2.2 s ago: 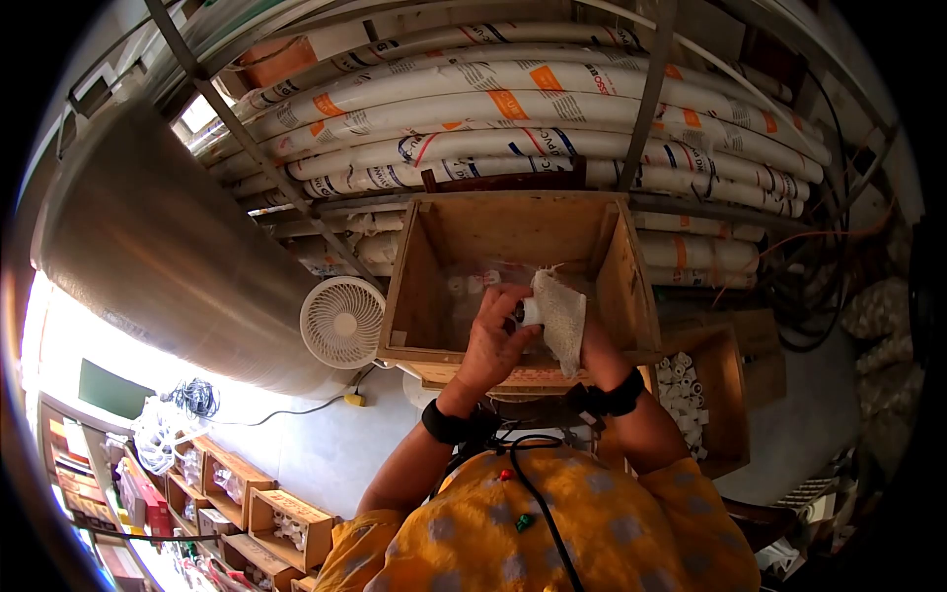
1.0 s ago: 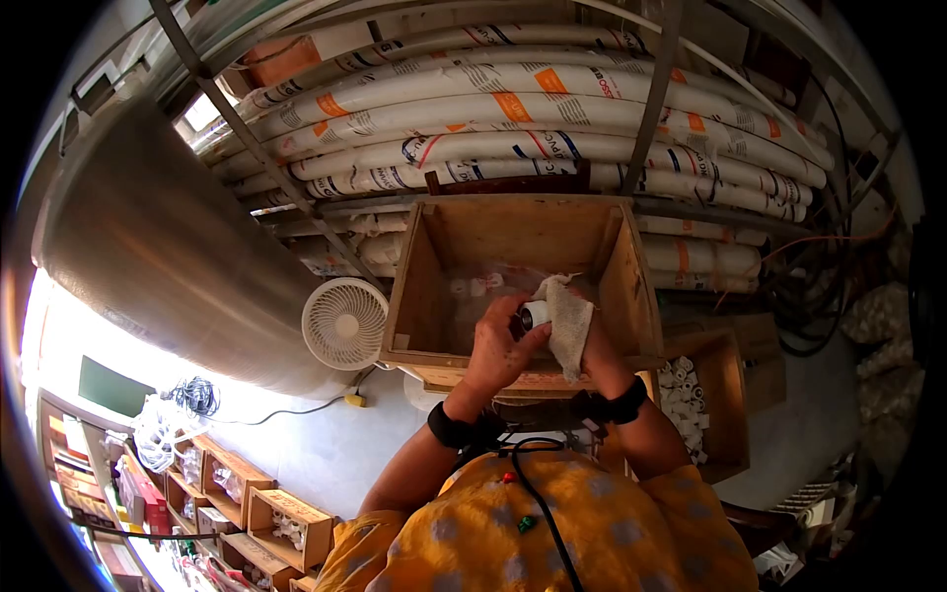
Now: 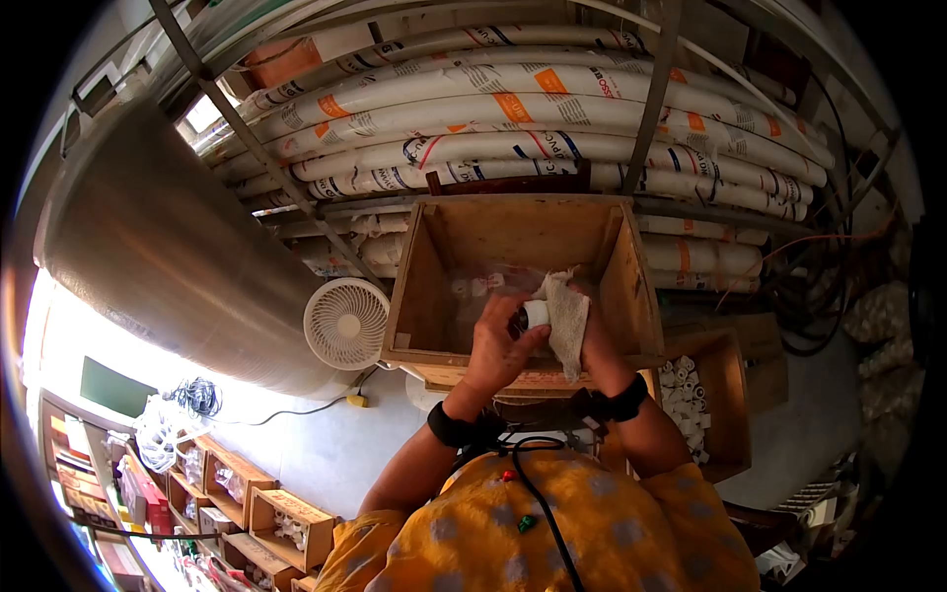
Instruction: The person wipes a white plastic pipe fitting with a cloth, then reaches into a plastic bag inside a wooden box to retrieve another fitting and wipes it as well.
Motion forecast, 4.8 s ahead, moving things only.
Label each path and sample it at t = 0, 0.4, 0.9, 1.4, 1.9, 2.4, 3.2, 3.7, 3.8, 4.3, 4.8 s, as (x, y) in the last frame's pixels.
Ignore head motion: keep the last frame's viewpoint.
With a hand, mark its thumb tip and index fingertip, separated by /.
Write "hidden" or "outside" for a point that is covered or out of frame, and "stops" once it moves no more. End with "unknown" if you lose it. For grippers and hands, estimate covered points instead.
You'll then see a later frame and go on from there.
right hand: (572, 284)/(550, 284) (546, 306)/(536, 290) (562, 297)/(554, 285) (550, 304)/(541, 289) (563, 292)/(551, 286) (559, 295)/(549, 288) (555, 296)/(546, 297) (552, 293)/(541, 293) (554, 295)/(541, 292) (564, 291)/(552, 287) (566, 289)/(551, 283)

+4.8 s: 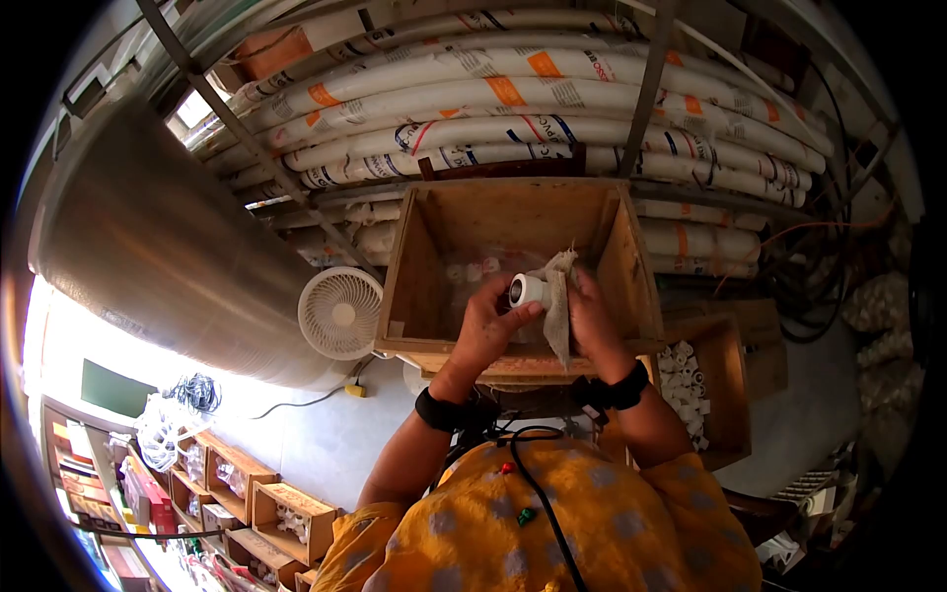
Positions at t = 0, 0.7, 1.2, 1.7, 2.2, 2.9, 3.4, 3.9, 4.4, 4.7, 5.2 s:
off-white cloth: (556, 302) (529, 281) (548, 274) (537, 277) (534, 278) (537, 282) (534, 296) (530, 283) stops
left hand: (535, 306)/(528, 285) (514, 291)/(533, 286) (526, 290)/(542, 286) (520, 288)/(531, 293) (510, 282)/(522, 278) (514, 295)/(525, 285) (509, 290)/(521, 282) (514, 289)/(525, 288) (508, 282)/(520, 284) (523, 294)/(532, 290) (511, 287)/(524, 281)
right hand: (561, 273)/(546, 267) (528, 295)/(522, 279) (547, 274)/(536, 270) (534, 283)/(532, 279) (523, 286)/(532, 270) (527, 290)/(530, 282) (535, 291)/(535, 279) (524, 296)/(527, 285) (524, 295)/(529, 280) (543, 281)/(541, 272) (530, 287)/(529, 280)

